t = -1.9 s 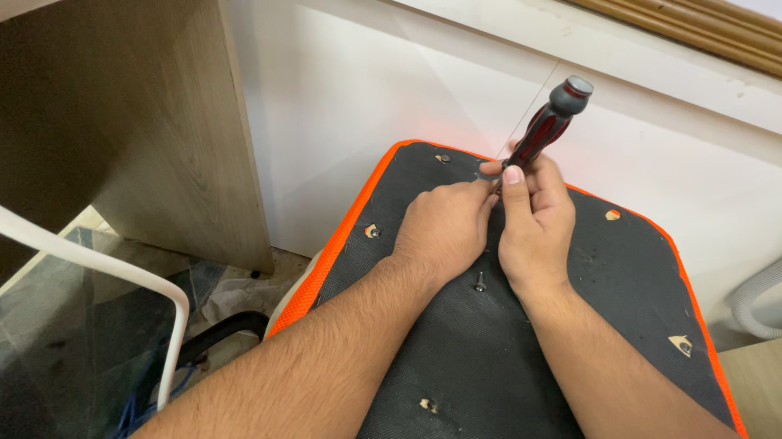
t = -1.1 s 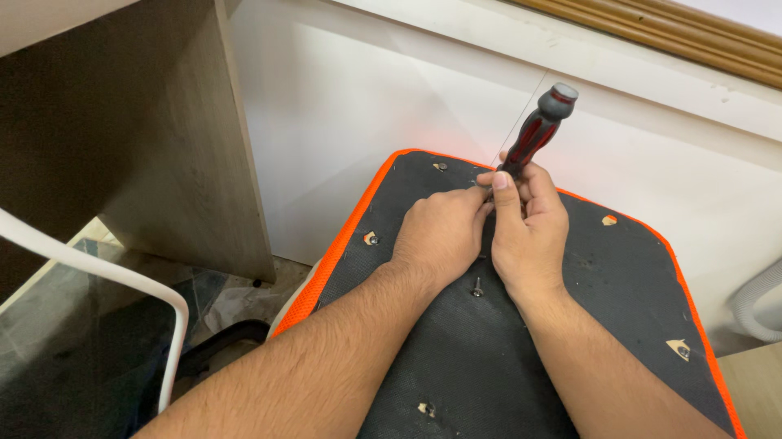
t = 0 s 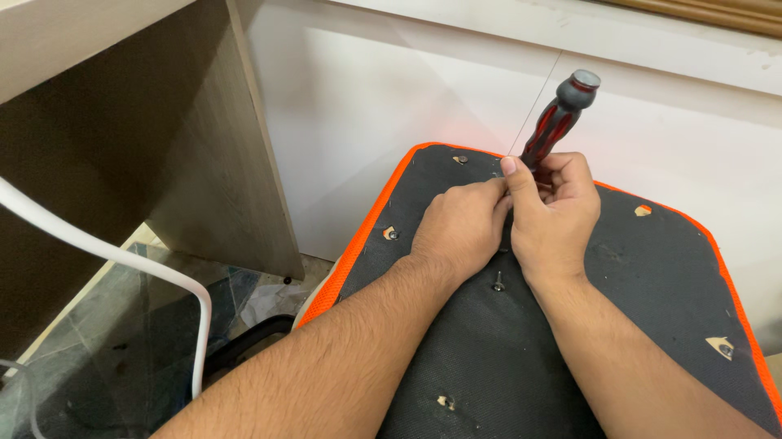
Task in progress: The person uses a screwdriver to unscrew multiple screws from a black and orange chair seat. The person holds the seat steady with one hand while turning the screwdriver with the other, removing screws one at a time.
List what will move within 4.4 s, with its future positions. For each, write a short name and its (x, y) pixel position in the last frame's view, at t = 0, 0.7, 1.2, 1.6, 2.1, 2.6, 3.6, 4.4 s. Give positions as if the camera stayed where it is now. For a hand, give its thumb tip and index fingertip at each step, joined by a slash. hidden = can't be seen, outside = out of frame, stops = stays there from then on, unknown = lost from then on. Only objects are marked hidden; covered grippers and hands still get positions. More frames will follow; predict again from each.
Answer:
right hand: (510, 159)/(527, 162) (509, 159)/(509, 152) (503, 158)/(510, 153) (505, 164)/(501, 153) (517, 162)/(512, 147) (508, 170)/(507, 153) (549, 178)/(552, 144) (521, 161)/(513, 156)

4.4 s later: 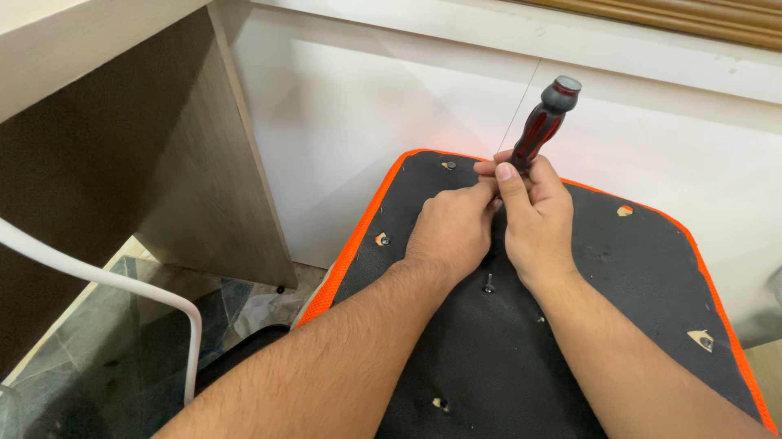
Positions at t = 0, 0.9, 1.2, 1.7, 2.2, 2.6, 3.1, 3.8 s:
left hand: (495, 200)/(495, 199) (497, 203)/(497, 197) (497, 205)/(498, 196) (496, 204)/(494, 205) (495, 207)/(491, 209) (495, 206)/(492, 203) (493, 208)/(488, 210) (485, 221)/(485, 210)

